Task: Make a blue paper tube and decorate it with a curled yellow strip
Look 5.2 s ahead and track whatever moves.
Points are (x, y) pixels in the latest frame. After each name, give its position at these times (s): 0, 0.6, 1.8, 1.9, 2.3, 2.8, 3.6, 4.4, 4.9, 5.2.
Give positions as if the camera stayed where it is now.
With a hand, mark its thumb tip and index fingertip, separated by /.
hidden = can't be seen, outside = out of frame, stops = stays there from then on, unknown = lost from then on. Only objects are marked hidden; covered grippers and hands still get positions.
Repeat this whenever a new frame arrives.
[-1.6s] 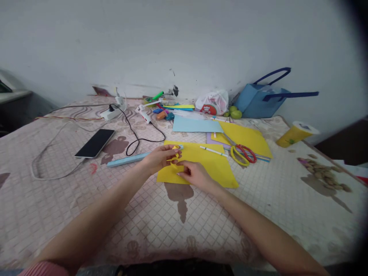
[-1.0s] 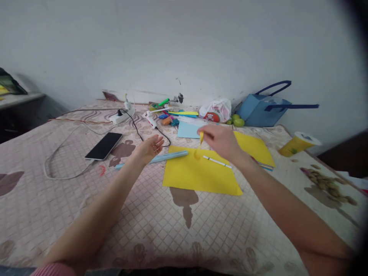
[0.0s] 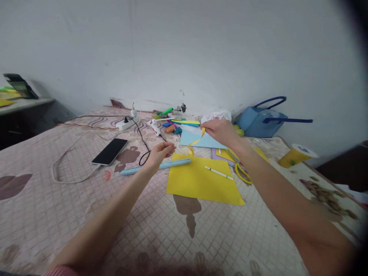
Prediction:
curled yellow paper strip: (196, 142) (195, 146) (209, 150) (206, 149) (201, 155) (195, 163) (194, 162) (196, 165) (196, 164) (192, 166)
left hand: (174, 146)/(174, 146) (196, 152)/(197, 153) (181, 163)/(182, 162) (189, 160)/(189, 158) (204, 164)/(205, 168) (198, 154)/(202, 155) (192, 149)/(196, 150) (194, 150)/(197, 152) (192, 149)/(195, 151) (185, 144)/(190, 146)
right hand: (205, 128)/(200, 128) (205, 135)/(201, 135) (216, 134)/(209, 133) (212, 137)/(206, 136) (209, 139)/(205, 139) (207, 155)/(202, 156) (199, 162)/(199, 164) (199, 173)/(199, 172) (198, 177)/(198, 180) (197, 189)/(192, 190)

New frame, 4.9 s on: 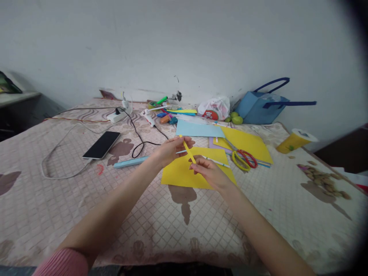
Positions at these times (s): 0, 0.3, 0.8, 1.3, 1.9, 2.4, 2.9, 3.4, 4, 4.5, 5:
curled yellow paper strip: (190, 153) (185, 156) (173, 144) (166, 157) (169, 164) (176, 160) (186, 151) (173, 171) (179, 170) (145, 145) (170, 159)
light blue paper tube: (145, 159) (145, 159) (145, 159) (145, 159) (145, 159) (145, 159) (156, 158) (151, 172) (165, 170) (157, 174) (153, 176)
left hand: (185, 138)/(189, 140) (178, 133)/(183, 135) (172, 134)/(177, 134) (175, 145)/(181, 149) (159, 165)/(161, 167) (155, 157)/(156, 155) (159, 161)/(163, 157) (172, 155)/(170, 155) (188, 148)/(186, 150) (172, 132)/(168, 134) (181, 153)/(178, 155)
right hand: (192, 166)/(192, 170) (191, 178)/(186, 180) (198, 180)/(191, 180) (181, 156)/(179, 151) (184, 150)/(181, 151) (186, 144)/(181, 143) (196, 131)/(191, 130) (186, 147)/(179, 146) (190, 151)/(180, 141) (195, 152)/(193, 153) (187, 155)/(189, 155)

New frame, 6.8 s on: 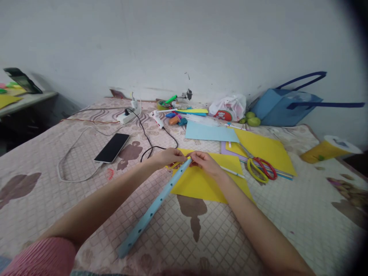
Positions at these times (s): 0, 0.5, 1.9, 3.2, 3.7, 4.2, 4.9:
curled yellow paper strip: (177, 165) (176, 166) (168, 167) (151, 157) (152, 160) stops
light blue paper tube: (159, 200) (159, 204) (160, 193) (149, 182) (150, 185) (151, 186) (155, 191)
white hot glue gun: (157, 118) (157, 118) (157, 118) (184, 130) (185, 137) (179, 127) (180, 129)
left hand: (189, 160)/(183, 163) (190, 158)/(185, 163) (177, 155)/(176, 158) (160, 140)/(157, 143) (163, 142)/(159, 146) (164, 143)/(160, 147) (165, 144)/(162, 148)
right hand: (191, 158)/(189, 159) (189, 159)/(189, 161) (172, 129)/(174, 130) (185, 140)/(184, 140) (185, 147)/(186, 148) (176, 138)/(179, 136) (174, 143)/(178, 137)

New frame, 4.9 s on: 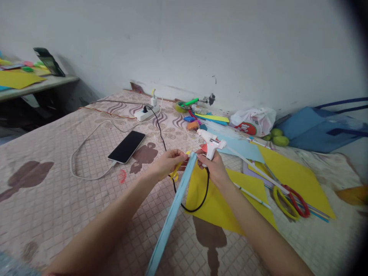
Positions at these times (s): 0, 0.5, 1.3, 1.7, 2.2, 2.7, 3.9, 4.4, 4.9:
curled yellow paper strip: (174, 173) (175, 174) (174, 178) (175, 183) hidden hidden hidden hidden (171, 177)
light blue paper tube: (173, 209) (168, 210) (168, 206) (172, 206) (167, 195) (154, 175) (150, 176) stops
white hot glue gun: (211, 142) (208, 143) (208, 142) (215, 143) (239, 143) (229, 159) (220, 162) (221, 160) (218, 150)
left hand: (191, 156)/(185, 159) (192, 159)/(187, 161) (186, 155)/(183, 157) (195, 162)/(193, 166) (197, 166)/(193, 162) (186, 161)/(188, 152) (184, 161)/(187, 153) (185, 161)/(187, 154) (185, 161)/(187, 156)
right hand: (198, 155)/(202, 148) (197, 156)/(199, 148) (197, 154)/(200, 148) (203, 155)/(205, 149) (229, 154)/(222, 151) (225, 171)/(219, 171) (216, 175)/(215, 170) (217, 172)/(214, 167) (214, 158)/(212, 157)

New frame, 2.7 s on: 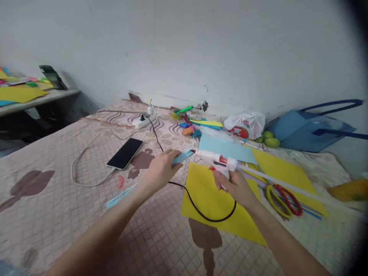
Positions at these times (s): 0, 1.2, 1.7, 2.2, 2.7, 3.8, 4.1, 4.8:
curled yellow paper strip: hidden hidden hidden (166, 180) (155, 174) (164, 182) stops
light blue paper tube: (151, 179) (147, 180) (148, 180) (147, 179) (143, 168) (139, 185) (142, 189) (159, 200)
white hot glue gun: (217, 160) (209, 163) (210, 162) (209, 152) (180, 142) (179, 137) stops
left hand: (180, 165)/(182, 156) (179, 164)/(181, 157) (179, 164)/(181, 158) (179, 165)/(181, 160) (166, 154)/(168, 144) (178, 171)/(183, 164) (181, 178)/(186, 171) (193, 192)/(194, 188)
right hand: (215, 172)/(211, 173) (207, 176)/(207, 171) (208, 173)/(206, 169) (206, 160)/(204, 160) (180, 149)/(180, 141) (185, 148)/(186, 137) (198, 159)/(193, 154) (208, 194)/(201, 184)

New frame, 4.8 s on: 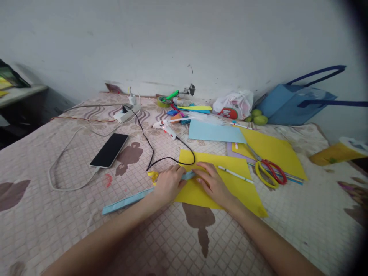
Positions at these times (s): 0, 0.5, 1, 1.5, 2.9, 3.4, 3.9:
left hand: (184, 180)/(185, 175) (184, 181)/(185, 177) (183, 182)/(185, 176) (183, 178)/(184, 172) (192, 172)/(191, 173) (192, 175)/(192, 174) (194, 177)/(193, 172)
right hand: (199, 179)/(191, 170) (203, 178)/(196, 167) (202, 181)/(193, 170) (199, 179)/(195, 166) (196, 176)/(195, 177) (195, 177)/(195, 179) (194, 172)/(194, 178)

